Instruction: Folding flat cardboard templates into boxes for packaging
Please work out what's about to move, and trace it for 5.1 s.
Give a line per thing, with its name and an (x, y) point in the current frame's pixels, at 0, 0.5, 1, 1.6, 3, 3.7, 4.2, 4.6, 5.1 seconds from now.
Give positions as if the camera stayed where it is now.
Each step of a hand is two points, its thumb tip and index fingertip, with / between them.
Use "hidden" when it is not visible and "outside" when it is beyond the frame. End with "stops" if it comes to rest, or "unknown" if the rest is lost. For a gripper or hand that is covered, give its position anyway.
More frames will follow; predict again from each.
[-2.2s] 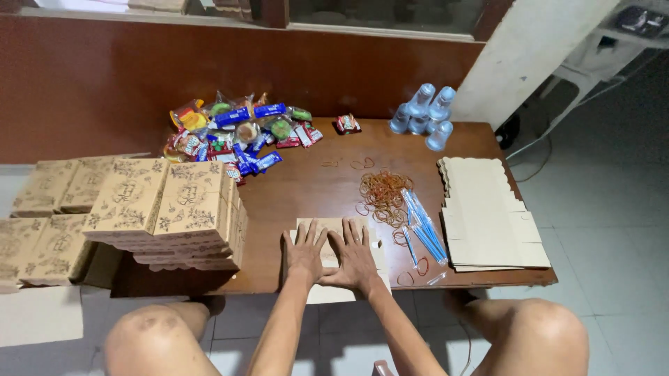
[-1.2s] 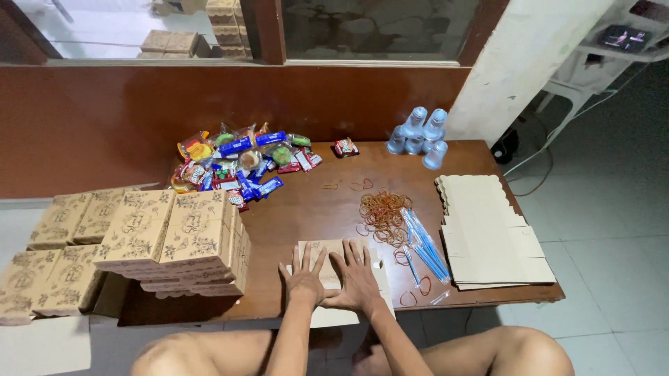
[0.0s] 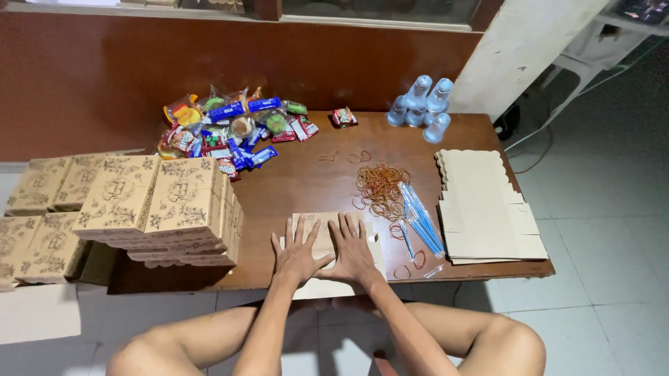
flat cardboard box template: (330, 254) (333, 256) (336, 255) (338, 243) (333, 240) (334, 240) (346, 238) stops
left hand: (336, 255)/(319, 222) (327, 266)/(300, 222) (331, 268)/(295, 219) (345, 248)/(336, 222) (336, 214)/(328, 190) (337, 215)/(318, 189) (327, 192)/(329, 181) (318, 193)/(326, 183) (320, 184)/(325, 182)
right hand: (315, 274)/(329, 224) (344, 261)/(337, 218) (349, 220)/(347, 205) (350, 200)/(347, 182) (341, 213)/(342, 188) (345, 211)/(350, 187) (330, 269)/(332, 243) stops

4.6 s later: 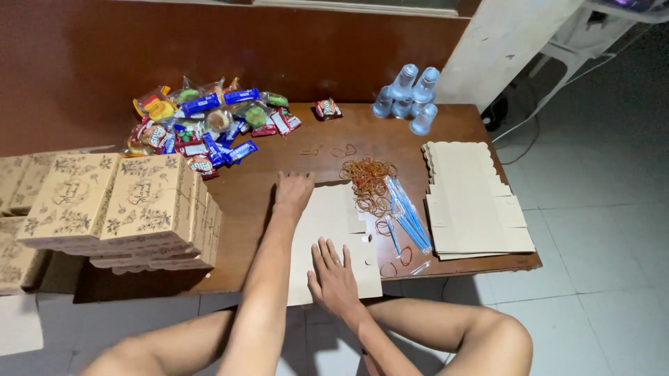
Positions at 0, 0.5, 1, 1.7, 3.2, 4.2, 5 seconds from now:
flat cardboard box template: (328, 238) (331, 236) (327, 238) (329, 255) (327, 259) (324, 261) (326, 231)
left hand: (300, 191)/(309, 181) (302, 182)/(307, 179) (311, 241)/(313, 240) (329, 250)/(319, 244) (339, 262)/(331, 234) (285, 298)/(280, 282) (288, 290)/(264, 269)
right hand: (310, 272)/(314, 246) (310, 272)/(315, 246) (313, 264)/(329, 274) (310, 281)/(319, 264) (319, 258)/(339, 230) (330, 281)/(335, 283) (365, 190)/(377, 193)

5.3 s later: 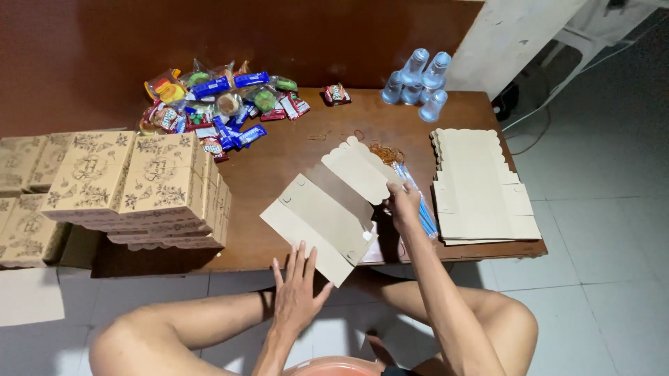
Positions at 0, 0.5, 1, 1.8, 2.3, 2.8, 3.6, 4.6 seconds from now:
flat cardboard box template: (332, 206) (340, 214) (350, 203) (349, 205) (351, 210) stops
left hand: (331, 282)/(314, 247) (303, 272)/(305, 247) (314, 254)/(315, 232) (321, 273)/(320, 250) (297, 271)/(302, 248) (303, 273)/(302, 249) (296, 254)/(292, 238) (308, 242)/(304, 240)
right hand: (388, 184)/(395, 183) (402, 231)/(418, 221) (339, 253)/(342, 230) (340, 247)/(345, 242) (330, 268)/(338, 244) (333, 268)/(339, 246) (337, 271)/(341, 244) (303, 275)/(310, 244)

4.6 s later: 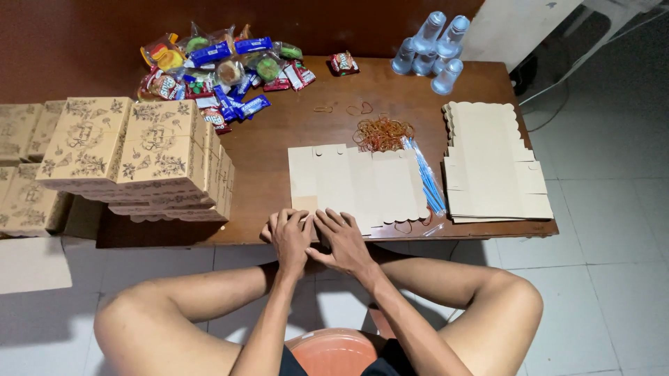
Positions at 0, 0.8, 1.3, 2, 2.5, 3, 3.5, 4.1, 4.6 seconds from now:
left hand: (312, 217)/(307, 216) (294, 214)/(277, 208) (293, 215)/(275, 203) (301, 213)/(284, 202) (311, 206)/(301, 191) (308, 206)/(304, 191) (304, 209)/(293, 195) (341, 256)/(341, 235) (347, 251)/(345, 224)
right hand: (306, 251)/(313, 220) (303, 252)/(313, 217) (306, 248)/(313, 218) (306, 246)/(314, 219) (307, 242)/(316, 216) (340, 253)/(339, 214) (344, 247)/(341, 217) (351, 233)/(343, 212) (350, 202)/(355, 216)

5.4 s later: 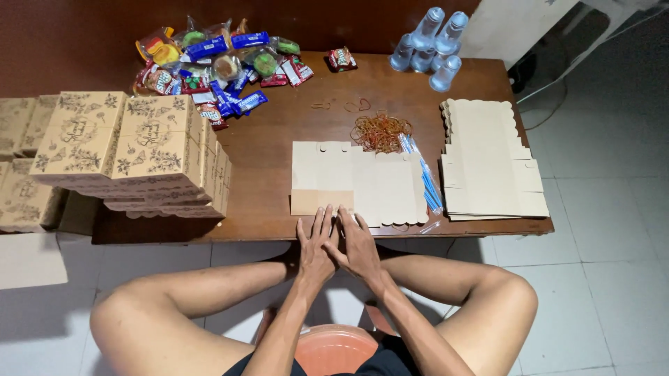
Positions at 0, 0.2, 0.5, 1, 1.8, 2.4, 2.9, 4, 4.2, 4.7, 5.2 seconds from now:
left hand: (339, 243)/(341, 218) (336, 244)/(339, 218) (337, 244)/(340, 213) (342, 235)/(330, 213) (332, 238)/(324, 217) (338, 230)/(340, 216) (325, 232)/(327, 218) (344, 220)/(340, 215) (344, 220)/(340, 216) (346, 220)/(345, 218) (349, 219)/(346, 213)
right hand: (321, 244)/(339, 207) (327, 241)/(344, 204) (337, 242)/(351, 208) (334, 242)/(345, 215) (332, 250)/(348, 215) (338, 244)/(347, 214) (351, 243)/(355, 211) (356, 216)/(357, 211) (356, 217)/(360, 210) (348, 226)/(348, 223) (352, 220)/(355, 203)

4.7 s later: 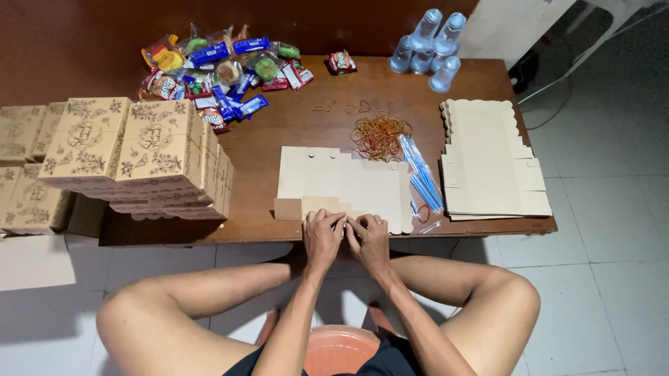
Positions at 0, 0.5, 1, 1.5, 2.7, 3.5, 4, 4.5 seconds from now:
left hand: (345, 220)/(345, 218) (349, 219)/(345, 213) (349, 220)/(343, 212) (340, 217)/(343, 210) (350, 230)/(345, 213) (361, 222)/(349, 197) (365, 213)/(343, 189) (364, 212)/(343, 188)
right hand: (347, 226)/(347, 223) (352, 220)/(355, 203) (359, 219)/(362, 198) (363, 220)/(362, 197) (374, 236)/(379, 210) (371, 216)/(379, 207) (370, 213)/(378, 195) (380, 215)/(400, 190)

